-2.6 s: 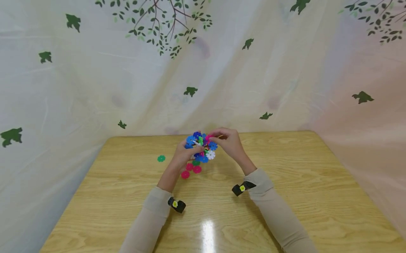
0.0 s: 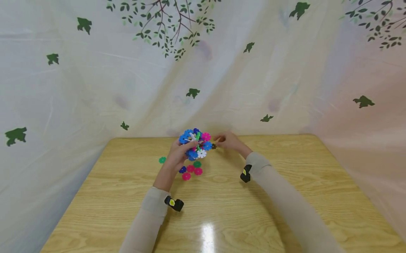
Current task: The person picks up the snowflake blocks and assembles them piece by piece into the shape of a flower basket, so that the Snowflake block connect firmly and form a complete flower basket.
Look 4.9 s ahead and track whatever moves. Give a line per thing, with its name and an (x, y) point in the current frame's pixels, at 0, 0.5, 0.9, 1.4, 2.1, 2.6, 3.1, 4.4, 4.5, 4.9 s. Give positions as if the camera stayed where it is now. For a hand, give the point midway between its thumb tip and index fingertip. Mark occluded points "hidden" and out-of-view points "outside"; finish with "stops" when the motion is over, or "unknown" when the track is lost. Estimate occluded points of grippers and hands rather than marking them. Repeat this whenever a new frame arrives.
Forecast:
pink snowflake block: (206, 137) (207, 139) (209, 141) stops
brown snowflake block: (214, 146) (215, 147) (218, 148) (213, 133) (209, 135) (208, 135) (208, 137) (212, 133) stops
left hand: (197, 140) (198, 141) (199, 141) (202, 143) (204, 144) (203, 142) (203, 143) (201, 140) stops
right hand: (215, 143) (214, 150) (218, 149) (214, 131) (209, 135) (210, 133) (209, 136) (213, 133) stops

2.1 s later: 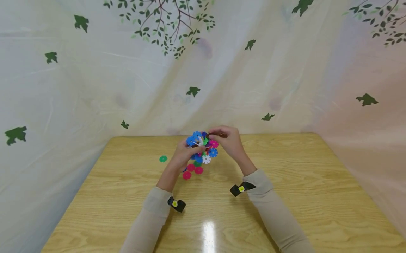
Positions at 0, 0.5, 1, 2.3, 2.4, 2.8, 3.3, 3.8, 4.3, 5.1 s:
multicolored snowflake block basket: (202, 147) (201, 146) (201, 147) (203, 143) (202, 141) (199, 140) (191, 138) (194, 139) (196, 140) (200, 143)
pink snowflake block: (214, 143) (213, 142) (212, 143) (214, 142) (214, 142) (212, 142) (204, 140) (205, 143) (207, 145) (210, 150)
pink snowflake block: (199, 170) (199, 170) (199, 170) (199, 170) (199, 170) (199, 170) (199, 170) (199, 171) (204, 173) (219, 132)
left hand: (204, 143) (204, 142) (203, 142) (201, 139) (201, 139) (200, 139) (189, 134) (189, 133) (192, 134) (196, 136)
right hand: (210, 134) (210, 133) (209, 135) (213, 132) (214, 132) (213, 133) (210, 138) (199, 169) (203, 175) (220, 130)

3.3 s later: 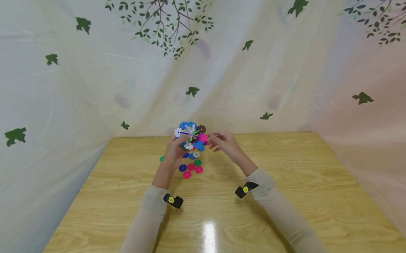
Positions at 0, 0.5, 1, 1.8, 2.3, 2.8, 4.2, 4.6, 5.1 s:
multicolored snowflake block basket: (191, 136) (193, 138) (195, 139) (199, 142) (201, 143) (199, 146) (198, 144) (199, 144) (200, 146)
pink snowflake block: (203, 138) (204, 142) (206, 144) (209, 148) (211, 150) (210, 151) (208, 148) (209, 150) (209, 153)
brown snowflake block: (202, 129) (205, 132) (207, 135) (211, 139) (213, 142) (211, 144) (209, 140) (211, 142) (212, 145)
pink snowflake block: (199, 169) (198, 169) (203, 171) (218, 130) (210, 133) (207, 135) (212, 128) (206, 134) (206, 138)
left hand: (189, 133) (189, 132) (191, 133) (195, 135) (198, 138) (197, 138) (196, 137) (197, 138) (199, 139)
right hand: (209, 137) (199, 168) (202, 173) (219, 129) (210, 131) (207, 133) (212, 128) (206, 133) (207, 136)

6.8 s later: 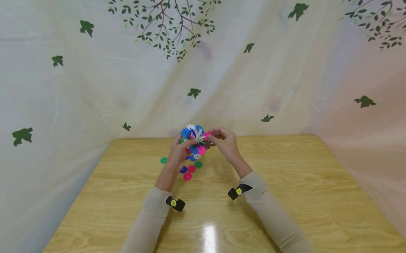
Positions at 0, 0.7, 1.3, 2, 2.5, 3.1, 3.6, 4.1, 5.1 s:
multicolored snowflake block basket: (195, 140) (189, 138) (192, 139) (199, 145) (200, 146) (201, 146) (194, 144) (190, 141) (202, 150)
pink snowflake block: (202, 150) (195, 147) (197, 149) (201, 156) (203, 158) (203, 159) (197, 154) (192, 151) (202, 161)
brown snowflake block: (208, 142) (201, 141) (203, 143) (208, 152) (210, 153) (210, 154) (203, 150) (199, 146) (208, 158)
pink snowflake block: (207, 136) (200, 133) (203, 135) (211, 144) (212, 145) (213, 147) (206, 142) (201, 139) (213, 151)
green snowflake block: (198, 164) (198, 164) (204, 166) (214, 139) (209, 137) (206, 137) (200, 134) (196, 130) (209, 143)
left hand: (194, 135) (186, 133) (189, 134) (196, 138) (198, 140) (198, 140) (190, 136) (186, 134) (198, 144)
right hand: (208, 133) (201, 162) (204, 166) (216, 138) (211, 135) (210, 136) (210, 132) (203, 155) (216, 146)

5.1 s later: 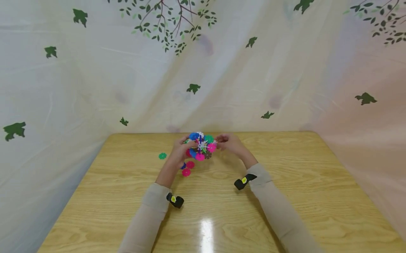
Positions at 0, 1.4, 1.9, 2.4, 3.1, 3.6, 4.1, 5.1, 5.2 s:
multicolored snowflake block basket: (201, 146) (203, 148) (204, 148) (205, 148) (203, 148) (204, 147) (207, 145) (230, 150) (230, 151)
pink snowflake block: (200, 157) (201, 159) (202, 159) (202, 160) (200, 160) (201, 159) (204, 156) (229, 161) (230, 161)
brown snowflake block: (207, 155) (209, 158) (210, 158) (210, 159) (208, 159) (210, 158) (213, 154) (236, 159) (237, 159)
pink snowflake block: (212, 148) (214, 152) (215, 152) (216, 153) (214, 153) (216, 151) (219, 149) (241, 153) (242, 154)
green snowflake block: (209, 139) (212, 145) (214, 144) (215, 145) (214, 146) (214, 145) (216, 138) (238, 143) (239, 144)
white snowflake block: hidden (207, 136) (208, 136) (208, 137) (207, 137) (207, 136) (209, 132) (232, 140) (233, 140)
left hand: (197, 140) (201, 141) (204, 141) (205, 141) (204, 141) (204, 140) (204, 137) (221, 147) (223, 146)
right hand: (215, 143) (209, 134) (210, 135) (210, 137) (209, 137) (209, 133) (217, 139) (241, 146) (242, 147)

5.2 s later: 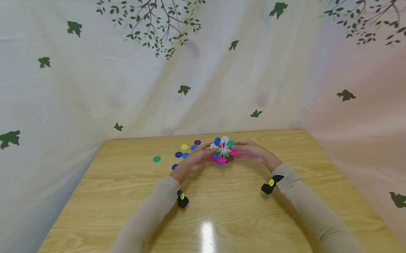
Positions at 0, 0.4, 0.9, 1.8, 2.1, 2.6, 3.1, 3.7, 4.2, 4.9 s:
pink snowflake block: (223, 160) (223, 159) (223, 156) (224, 153) (224, 153) (224, 151) (225, 151) hidden hidden hidden
left hand: (215, 146) (217, 148) (217, 146) (219, 143) (219, 142) (219, 141) (220, 141) (210, 138) (189, 142) (179, 168)
right hand: (233, 146) (234, 147) (236, 145) (236, 142) (235, 141) (235, 141) (236, 141) (238, 138) (234, 127) (191, 157)

